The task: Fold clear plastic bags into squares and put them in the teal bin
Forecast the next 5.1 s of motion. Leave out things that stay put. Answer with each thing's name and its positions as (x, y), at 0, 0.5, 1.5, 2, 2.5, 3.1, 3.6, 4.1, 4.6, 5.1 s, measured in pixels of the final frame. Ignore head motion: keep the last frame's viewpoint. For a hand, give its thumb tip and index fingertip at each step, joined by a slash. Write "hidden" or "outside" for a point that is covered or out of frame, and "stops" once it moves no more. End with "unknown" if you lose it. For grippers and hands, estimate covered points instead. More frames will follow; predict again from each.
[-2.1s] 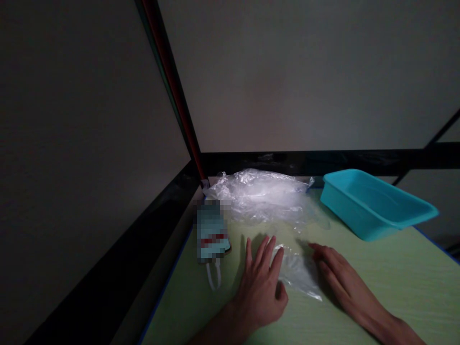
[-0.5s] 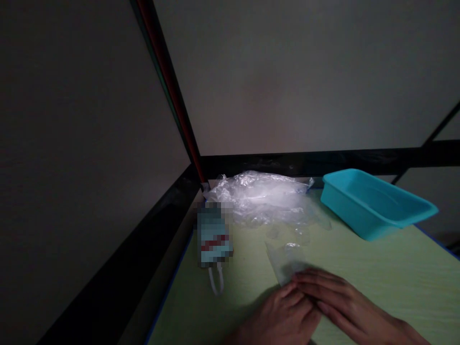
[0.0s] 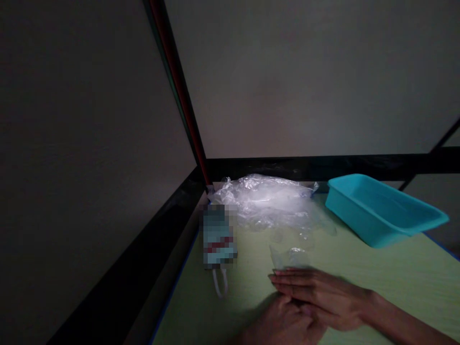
clear plastic bag folded into a square: (296, 280) (300, 285) (299, 285) (300, 286) (300, 286) (298, 279) (297, 279) (300, 282) (303, 289) (303, 289)
left hand: (318, 331)/(315, 324) (328, 336)/(334, 316) (328, 343)/(334, 317) (329, 344)/(333, 317) (328, 343)/(334, 318) (327, 336)/(332, 318) (328, 337)/(333, 319) (328, 340)/(338, 321) (290, 292)/(294, 294) (290, 294)/(295, 301)
right hand: (303, 315)/(272, 289) (294, 304)/(267, 271) unknown

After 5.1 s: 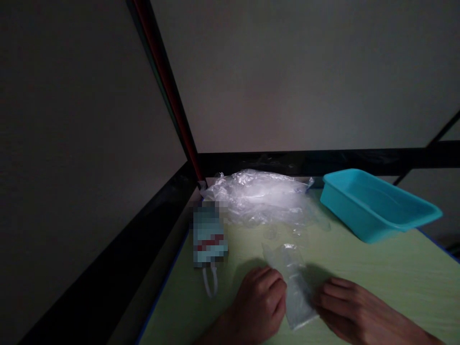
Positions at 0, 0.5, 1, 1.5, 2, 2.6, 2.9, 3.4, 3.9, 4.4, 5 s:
clear plastic bag folded into a square: (295, 287) (293, 282) (293, 274) (288, 265) (287, 265) (285, 265) (286, 266) (288, 269) stops
left hand: (282, 293)/(286, 299) (273, 299)/(287, 294) (279, 288)/(284, 295) (272, 278)/(262, 242) (270, 277)/(260, 237) (272, 282)/(266, 240) (273, 285)/(271, 240) (271, 286)/(278, 251) (267, 277)/(280, 258) (285, 303)/(286, 261) (290, 306)/(287, 263)
right hand: (320, 311)/(320, 322) (325, 312)/(308, 309) (316, 312)/(304, 289) (295, 264)/(295, 247) (295, 258)/(297, 243) (282, 302)/(273, 258) unknown

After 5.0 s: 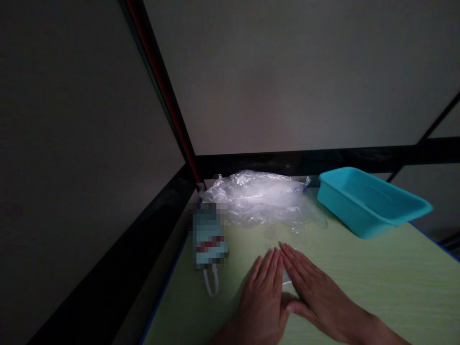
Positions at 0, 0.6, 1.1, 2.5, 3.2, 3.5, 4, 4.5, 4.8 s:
clear plastic bag folded into a square: (286, 268) (286, 268) (286, 267) (300, 280) (307, 298) (307, 299) (295, 276) (290, 272) (292, 265)
left hand: (290, 302)/(287, 260) (289, 300)/(280, 254) (283, 298)/(278, 253) (289, 292)/(288, 293) (295, 309)/(297, 308) (296, 310)/(299, 313) (288, 278)/(285, 287) (286, 275)/(285, 279) (289, 276)/(290, 282)
right hand: (286, 309)/(279, 257) (292, 295)/(284, 252) (299, 288)/(289, 287) (301, 268)/(299, 251) (297, 281)/(289, 254) (297, 284)/(288, 257) (308, 276)/(296, 241) (300, 293)/(286, 268) (299, 285)/(288, 262)

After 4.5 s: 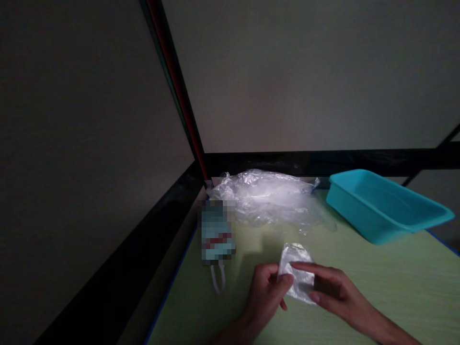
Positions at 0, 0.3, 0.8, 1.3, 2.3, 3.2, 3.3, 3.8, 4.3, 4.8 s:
clear plastic bag folded into a square: (298, 273) (299, 266) (305, 263) (306, 262) (305, 262) outside outside outside (433, 270) (394, 286)
teal plastic bin: (383, 205) (383, 205) (383, 205) (383, 205) (383, 205) (383, 205) (383, 204) (400, 204) (430, 264) (446, 305)
small flat folded plastic bag: hidden hidden hidden hidden hidden (388, 201) (388, 201) (388, 201) (388, 201) (342, 252)
left hand: (293, 276)/(292, 280) (296, 277)/(296, 283) (299, 277)/(299, 290) (300, 276)/(301, 293) (300, 276)/(295, 290) (351, 200)/(349, 201) (351, 197)/(347, 197) (357, 196)/(357, 199) (343, 231)/(338, 230) (345, 251)/(346, 249)
right hand: (307, 295)/(294, 269) (307, 287)/(296, 263) (305, 280)/(298, 260) (306, 284)/(297, 259) (307, 283)/(296, 256) outside/(439, 208) outside/(444, 205) outside/(441, 196) (424, 250)/(386, 249) (404, 274)/(357, 262)

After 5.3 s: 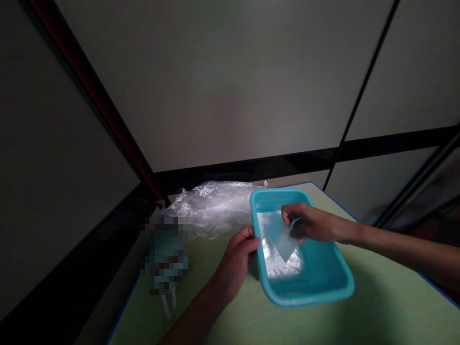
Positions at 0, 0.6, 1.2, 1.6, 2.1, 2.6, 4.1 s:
teal plastic bin: (299, 247) (299, 250) (299, 252) (301, 253) (296, 250) (302, 256) (305, 257)
small flat folded plastic bag: (282, 238) (270, 228) (270, 230) (269, 231) (273, 231) stops
right hand: (296, 236)/(290, 227) (274, 234)/(265, 225) (286, 238)/(270, 223) (277, 240)/(275, 245) (279, 223)/(276, 226) (271, 222)/(273, 223) (316, 275)/(315, 298)

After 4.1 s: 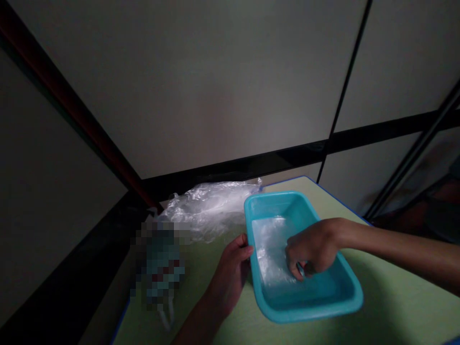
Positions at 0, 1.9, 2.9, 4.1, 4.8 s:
clear plastic bag folded into a square: (280, 265) (297, 195) hidden hidden hidden
teal plastic bin: (298, 256) (302, 191) (294, 194) stops
right hand: (313, 270)/(313, 294) (323, 197)/(320, 195) (228, 218)/(227, 212) (243, 213)/(245, 214) (226, 203)/(224, 189)

